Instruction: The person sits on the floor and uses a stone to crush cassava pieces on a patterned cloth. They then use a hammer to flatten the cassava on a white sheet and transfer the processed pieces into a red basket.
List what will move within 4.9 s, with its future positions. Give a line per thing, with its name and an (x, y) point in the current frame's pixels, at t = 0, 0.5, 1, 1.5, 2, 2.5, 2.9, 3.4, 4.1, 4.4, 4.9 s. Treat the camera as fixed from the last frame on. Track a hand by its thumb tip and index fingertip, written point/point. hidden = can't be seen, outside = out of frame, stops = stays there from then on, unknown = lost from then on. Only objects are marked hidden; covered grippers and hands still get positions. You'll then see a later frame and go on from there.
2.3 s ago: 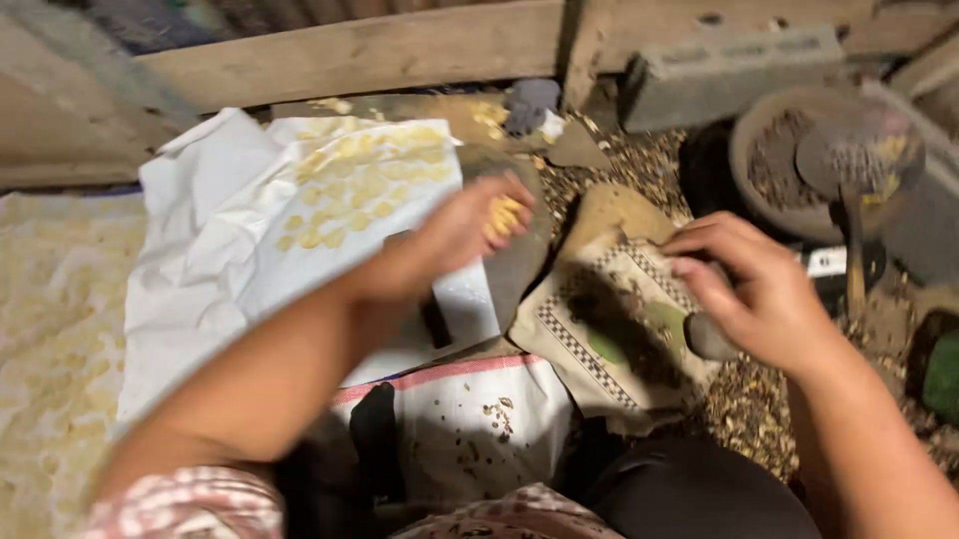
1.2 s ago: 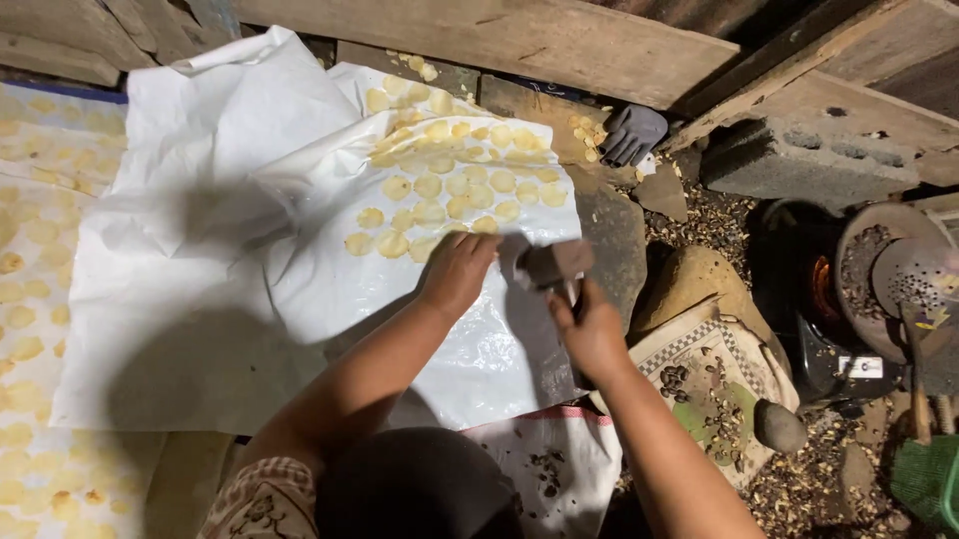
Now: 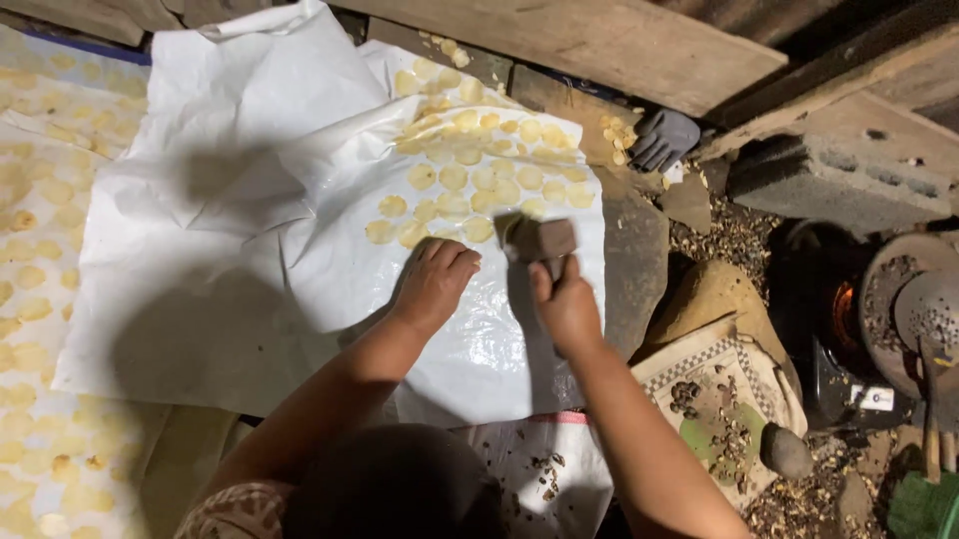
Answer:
metal hammer with brown handle: (551, 250) (543, 250) (540, 217) (522, 247) (548, 251) (512, 242) (523, 231) (468, 271) (469, 245) (461, 236) (427, 259)
left hand: (478, 262)/(478, 256) (471, 247)/(467, 250) (444, 267)/(443, 256) (439, 262)/(438, 261) (461, 255)/(452, 249) (434, 272)/(434, 265) (449, 273)/(441, 262) (398, 253)/(389, 259) (380, 265)/(378, 256) (403, 268)/(397, 265) (369, 262)/(371, 259)
right hand: (538, 263)/(562, 264) (538, 271)/(554, 272) (521, 246)/(547, 252) (504, 262)/(533, 258) (524, 272)/(523, 287) (492, 264)/(525, 264) (509, 258)/(525, 255) (462, 292)/(494, 284) (461, 272)/(491, 261) (457, 264)/(482, 261) (428, 288)/(458, 277)

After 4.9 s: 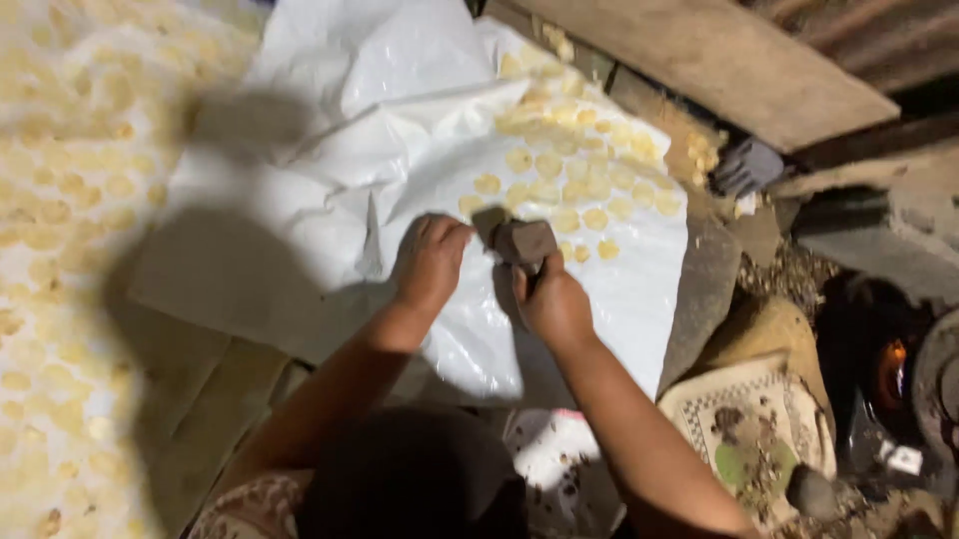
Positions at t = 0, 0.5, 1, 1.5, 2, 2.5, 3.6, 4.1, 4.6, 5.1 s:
metal hammer with brown handle: (526, 253) (522, 242) (492, 250) (602, 340) (614, 344) (609, 342) (823, 319) (672, 276) (675, 281) (646, 272)
handful of yellow cassava pieces: hidden hidden hidden hidden (377, 279) (389, 329) hidden hidden hidden hidden
left hand: (470, 245)/(473, 244) (464, 246)/(462, 243) (444, 243)/(445, 222) (400, 221)/(404, 210) (358, 264)/(369, 251) (388, 329)/(387, 316) (640, 276)/(635, 273) (603, 252)/(607, 243) (605, 258)/(612, 253) (601, 231)/(610, 221)
right hand: (517, 282)/(546, 276) (514, 268)/(542, 263) (489, 270)/(517, 263) (584, 357)/(606, 366) (593, 361)/(618, 369) (591, 359)/(618, 364) (782, 339)/(790, 346) (657, 299)/(678, 303) (667, 302)/(683, 308) (634, 295)/(656, 303)

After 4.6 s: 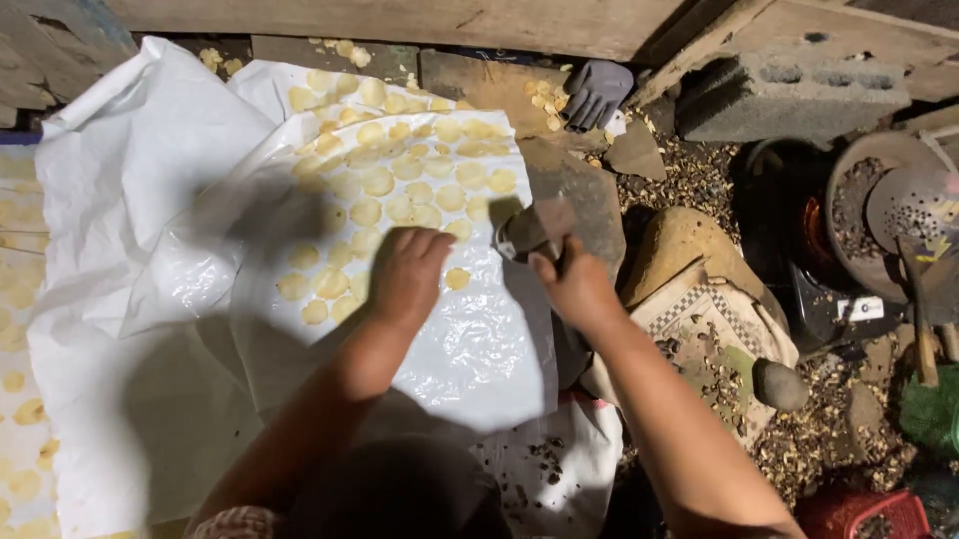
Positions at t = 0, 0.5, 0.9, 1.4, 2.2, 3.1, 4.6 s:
metal hammer with brown handle: (538, 237) (511, 238) (530, 224) (593, 234) (491, 263) (552, 279) (503, 327)
left hand: (452, 246)/(457, 239) (436, 221)/(441, 207) (414, 247)/(417, 237) (466, 261)/(459, 253) (390, 268)/(385, 250) (425, 278)/(420, 270) (374, 291)/(352, 231)
right hand: (534, 262)/(560, 258) (506, 266)/(534, 264) (515, 251)/(547, 250) (553, 266)/(555, 265) (486, 283)/(517, 275) (524, 319)/(556, 326) (571, 360)/(582, 332)

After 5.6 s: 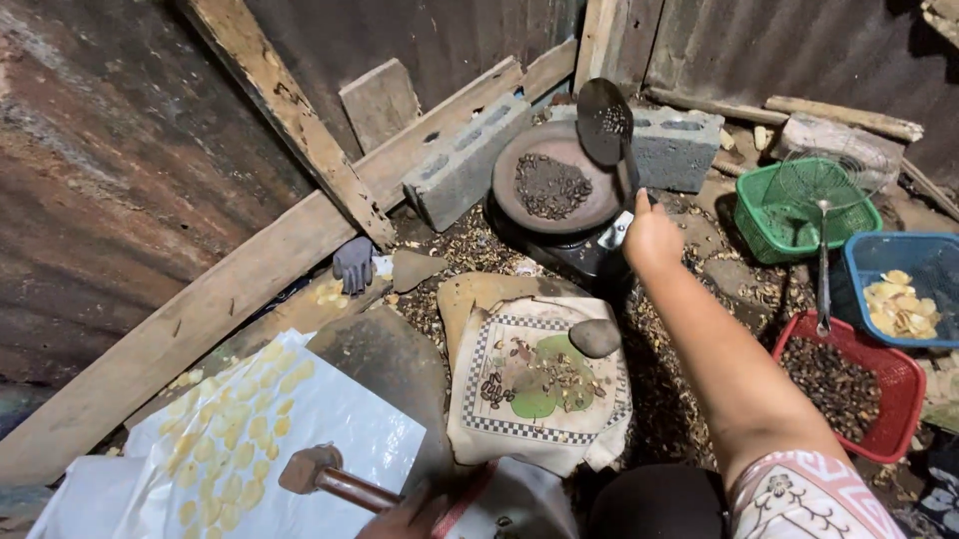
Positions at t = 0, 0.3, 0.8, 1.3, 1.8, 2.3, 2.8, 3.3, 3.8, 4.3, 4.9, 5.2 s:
round grey stone: (595, 338) (595, 338) (595, 338) (595, 338) (595, 338) (595, 338) (595, 338) (595, 338) (599, 338) (576, 362) (564, 374) (564, 378)
perforated metal skimmer with wooden handle: (620, 147) (593, 166) (566, 209) (602, 168) (577, 187) (565, 183) (595, 185) (590, 194) stops
left hand: (440, 517)/(436, 489) outside/(439, 515) (430, 538)/(439, 515) outside/(442, 514) outside/(446, 515) outside/(447, 518) outside/(446, 520) (469, 495)/(475, 459) (524, 402)/(516, 380) (544, 389)/(540, 381) (536, 386)/(530, 379) (539, 393)/(526, 373)
right hand: (637, 224)/(641, 195) (635, 235)/(633, 218) (596, 241)/(591, 239) (636, 230)/(632, 210) (600, 239)/(600, 228) (606, 236)/(606, 233) (613, 229)/(629, 233) (520, 367)/(510, 354) (601, 366)/(599, 343) (577, 375)/(577, 342) (563, 386)/(569, 361) (564, 394)/(559, 364)

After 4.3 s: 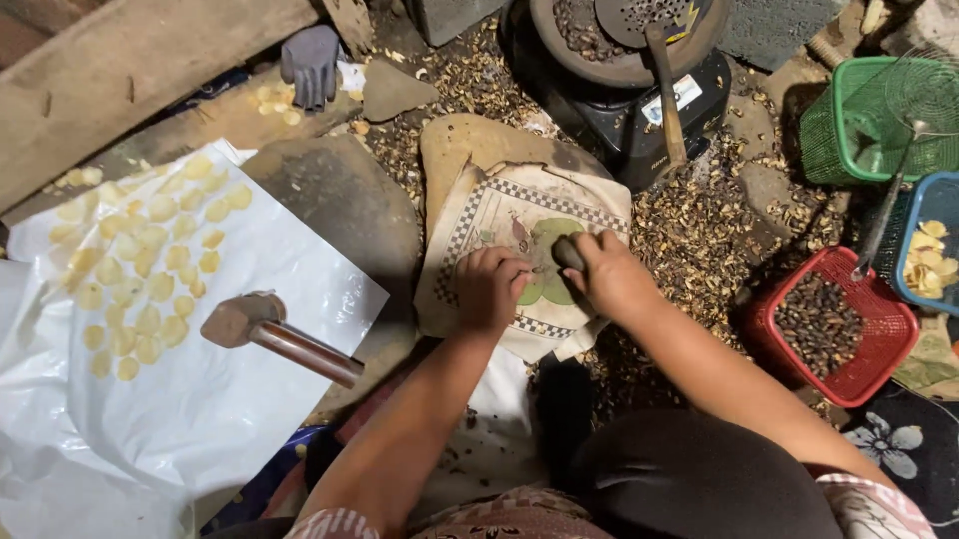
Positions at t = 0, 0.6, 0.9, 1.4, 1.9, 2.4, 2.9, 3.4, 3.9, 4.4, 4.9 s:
round grey stone: (569, 253) (552, 264) (551, 270) (544, 252) (531, 255) (522, 260) (523, 253) (514, 273) (518, 265) (521, 252) (531, 267)
left hand: (527, 277)/(525, 268) (520, 273)/(514, 264) (522, 282)/(513, 258) (497, 280)/(504, 260) (505, 271)/(509, 263) (501, 280)/(498, 261) (502, 277)/(497, 264) (502, 283)/(495, 259) (497, 274)/(494, 264) (488, 283)/(488, 262) (508, 276)/(500, 262)
right hand: (570, 270)/(581, 232) (552, 280)/(565, 252) (553, 290)/(555, 255) (540, 264)/(551, 234) (543, 276)/(535, 245) (530, 278)/(528, 244) (539, 272)/(525, 246) (523, 286)/(519, 253) (526, 287)/(521, 258) (523, 273)/(524, 240) (536, 288)/(535, 258)

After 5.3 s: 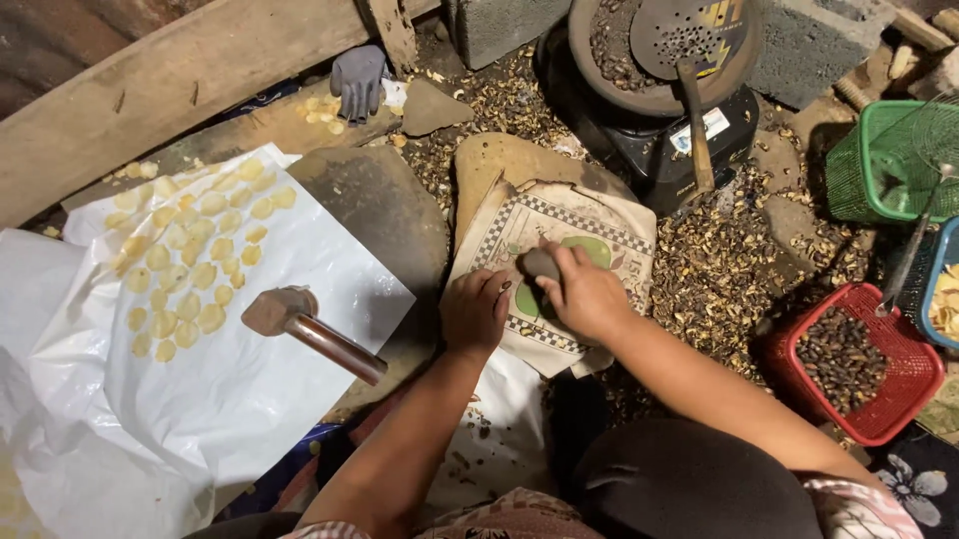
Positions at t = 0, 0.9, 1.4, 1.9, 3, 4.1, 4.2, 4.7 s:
left hand: (509, 291)/(509, 272) (508, 286)/(510, 266) (528, 284)/(523, 271) (503, 286)/(506, 266) (502, 277)/(505, 268) (501, 282)/(505, 272) (503, 279)/(507, 272) (516, 287)/(502, 265)

